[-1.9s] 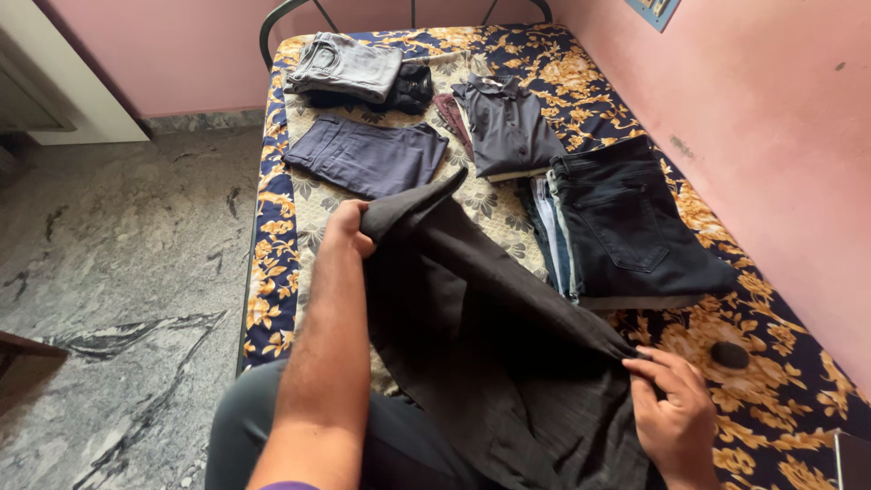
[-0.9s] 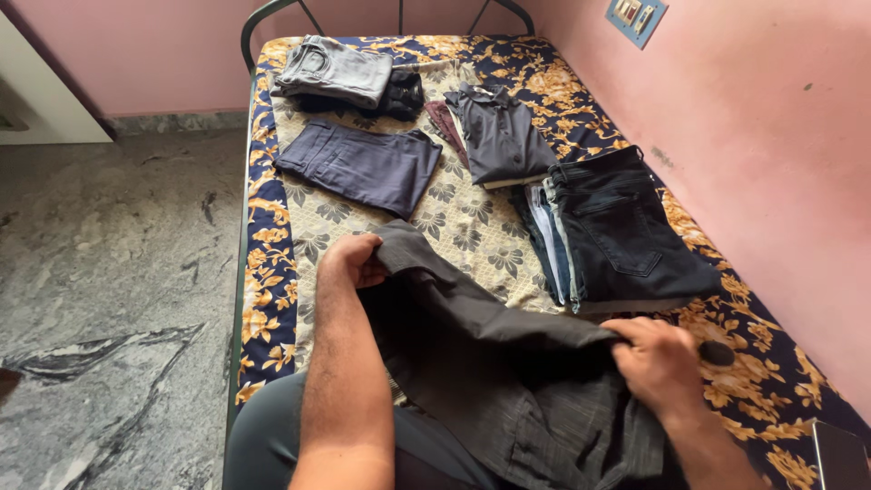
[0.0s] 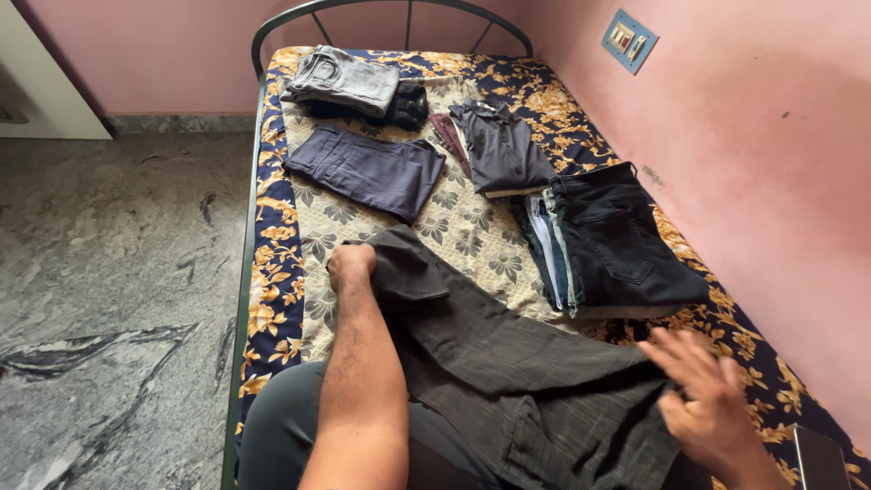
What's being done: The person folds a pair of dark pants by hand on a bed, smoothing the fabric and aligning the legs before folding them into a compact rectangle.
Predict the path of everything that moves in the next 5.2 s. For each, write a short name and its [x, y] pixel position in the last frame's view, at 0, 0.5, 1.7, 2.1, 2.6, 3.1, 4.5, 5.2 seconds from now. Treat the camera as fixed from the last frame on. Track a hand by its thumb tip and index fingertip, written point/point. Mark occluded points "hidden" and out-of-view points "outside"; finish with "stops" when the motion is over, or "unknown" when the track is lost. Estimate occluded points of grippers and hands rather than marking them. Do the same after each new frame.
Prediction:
dark charcoal pants: [501, 365] [470, 337] [472, 335] [481, 338] [472, 332] [481, 320] [476, 331] [472, 323]
left hand: [363, 253]/[352, 260] [291, 211]/[314, 204] [448, 331]/[440, 333] [450, 312]/[445, 315] [439, 305]/[425, 305] [447, 275]/[449, 261] [416, 302]/[406, 306] [402, 248]/[397, 250]
right hand: [669, 397]/[646, 345] [605, 386]/[597, 357] [607, 395]/[604, 370] [526, 427]/[525, 401] [521, 412]/[521, 378] [554, 382]/[552, 363] [608, 380]/[601, 362] [562, 392]/[562, 376]

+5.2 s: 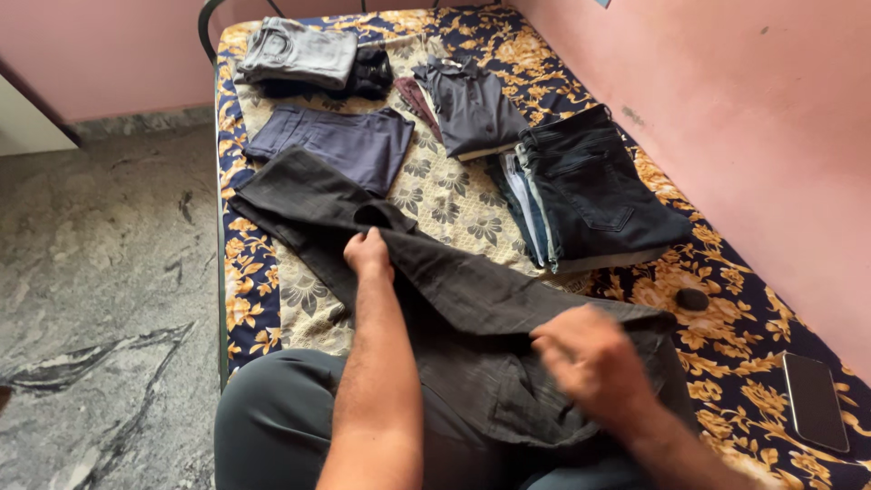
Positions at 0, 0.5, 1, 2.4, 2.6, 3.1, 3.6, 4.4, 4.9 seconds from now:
dark charcoal pants: [449, 293] [449, 292] [445, 281] [446, 296] [441, 298] [447, 278] [465, 259] [489, 260] [494, 266]
left hand: [375, 225]/[372, 228] [397, 218]/[394, 218] [390, 213]/[384, 213] [322, 232]/[294, 238] [321, 229]/[295, 234] [365, 133]/[344, 137] [410, 141]/[399, 133] [487, 343]/[497, 336] [500, 317]/[504, 312]
right hand: [537, 352]/[537, 336] [451, 361]/[463, 332] [493, 338]/[492, 294] [593, 326]/[586, 308] [607, 321]/[602, 299] [633, 304]/[633, 294] [635, 300]/[637, 290] [644, 292]/[658, 272] [534, 395]/[536, 359]

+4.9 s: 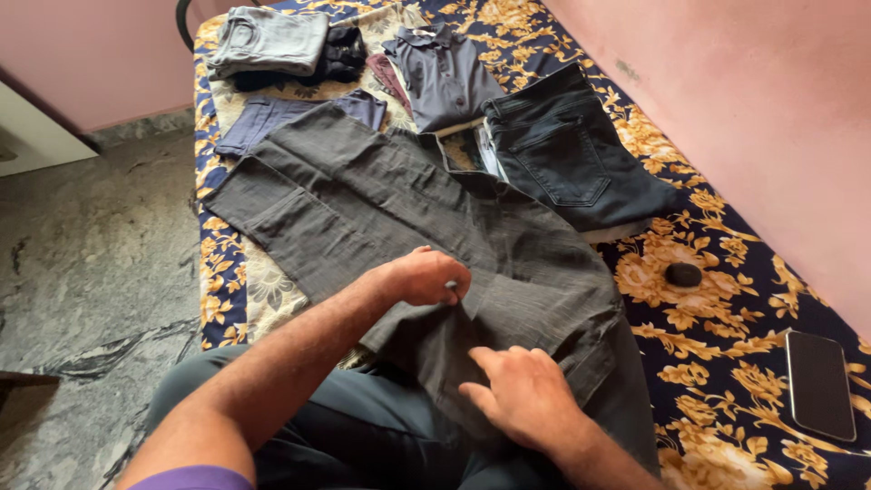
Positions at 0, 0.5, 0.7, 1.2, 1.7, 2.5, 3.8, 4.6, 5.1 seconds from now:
left hand: [451, 304]/[455, 298] [454, 303]/[471, 302] [411, 298]/[445, 285] [417, 286]/[422, 272] [393, 274]/[403, 259] [374, 236]/[374, 236] [275, 215]/[262, 204] [273, 201]/[266, 195] [276, 207]/[253, 201]
right hand: [465, 389]/[475, 349] [477, 396]/[465, 370] [479, 401]/[465, 377] [485, 412]/[466, 378] [446, 314]/[473, 291] [453, 316]/[456, 287] [449, 318]/[454, 291] [451, 315]/[456, 289] [453, 312]/[462, 289]

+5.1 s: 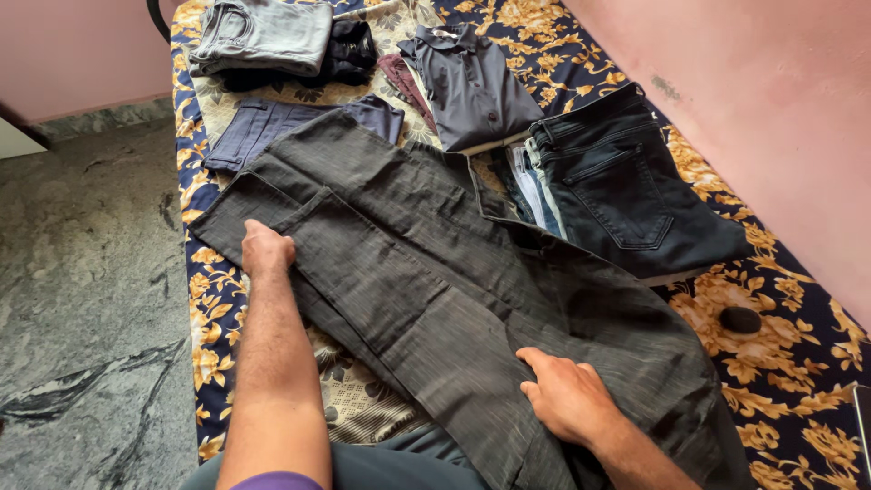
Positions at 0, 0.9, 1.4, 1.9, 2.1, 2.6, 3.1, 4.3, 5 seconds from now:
dark charcoal pants: [470, 306] [478, 289] [490, 316] [488, 303] [490, 308] [485, 310] [480, 317] [472, 306] [472, 335]
left hand: [287, 239]/[260, 231] [475, 318]/[483, 311] [501, 314]/[500, 307] [473, 313]/[473, 303] [491, 285]/[478, 273] [509, 214]/[473, 224] [470, 247]/[449, 225] [440, 196]/[425, 178] [393, 300]/[370, 310]
right hand: [523, 384]/[525, 351] [530, 395]/[535, 360] [549, 396]/[542, 369] [627, 360]/[641, 318] [672, 325]/[706, 282] [660, 351]/[647, 326] [678, 366]/[662, 348] [670, 369]/[658, 363] [689, 378]/[676, 369]

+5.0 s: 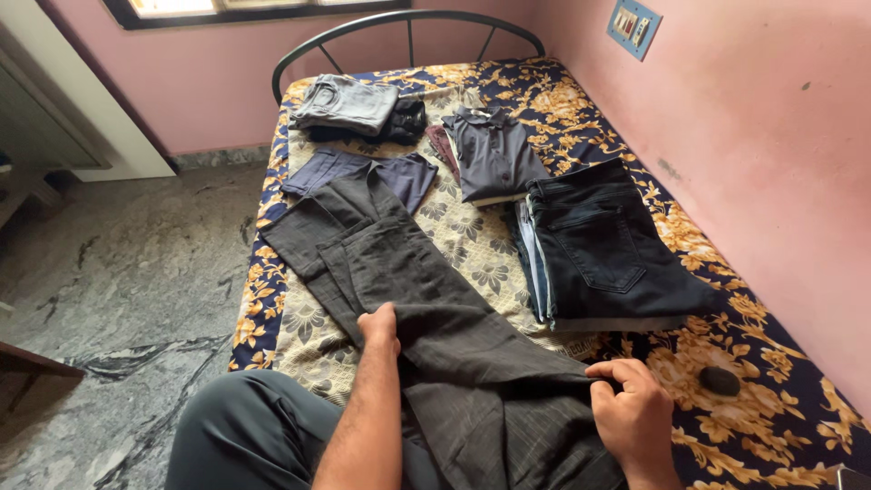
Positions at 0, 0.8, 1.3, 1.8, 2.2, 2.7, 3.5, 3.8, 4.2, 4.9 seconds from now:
dark charcoal pants: [442, 333] [436, 343] [438, 324] [427, 336] [429, 337] [438, 340] [428, 357] [432, 358] stops
left hand: [390, 304]/[371, 312] [401, 295]/[396, 276] [421, 250]/[404, 251] [354, 273]/[348, 278] [358, 297]/[341, 300] [382, 297]/[369, 304] [407, 311]/[404, 311] [406, 312]/[407, 314] [402, 333]/[369, 317] [399, 344]/[363, 326]
right hand: [603, 380]/[593, 372] [601, 382]/[593, 372] [597, 389]/[594, 385] [601, 380]/[592, 377] [601, 382]/[594, 378] [589, 388]/[586, 368] [602, 392]/[594, 365] [613, 389]/[600, 368] [613, 403]/[599, 376] [615, 404]/[607, 379]

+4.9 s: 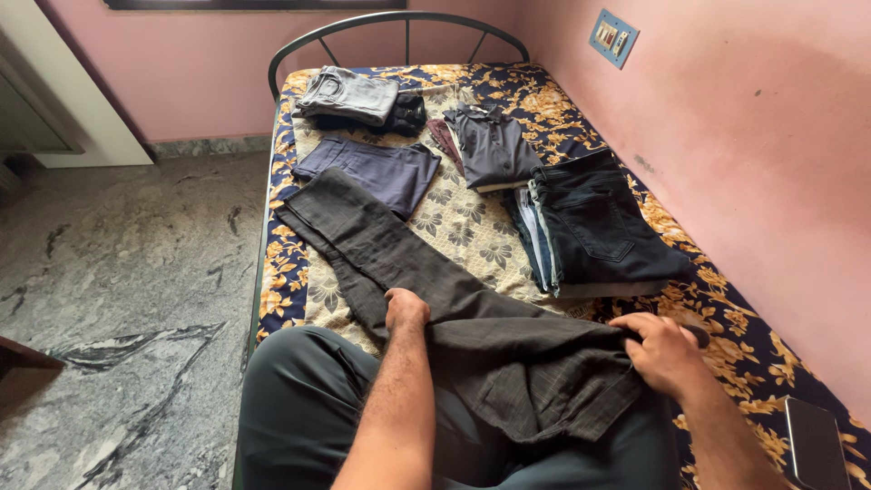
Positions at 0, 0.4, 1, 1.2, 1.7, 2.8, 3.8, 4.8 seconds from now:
dark charcoal pants: [460, 316] [455, 314] [458, 316] [451, 313] [439, 307] [425, 296] [446, 313] [458, 318]
left hand: [420, 310]/[383, 296] [414, 300]/[394, 290] [413, 287]/[388, 280] [403, 268]/[380, 268] [362, 251]/[349, 248] [317, 241]/[311, 235] [369, 278]/[324, 293] [402, 281]/[383, 283]
right hand: [623, 340]/[614, 322] [582, 337]/[573, 318] [592, 335]/[584, 324] [595, 338]/[589, 324] [607, 342]/[603, 325] [612, 349]/[590, 335] [590, 331]/[584, 319] [599, 330]/[595, 320]

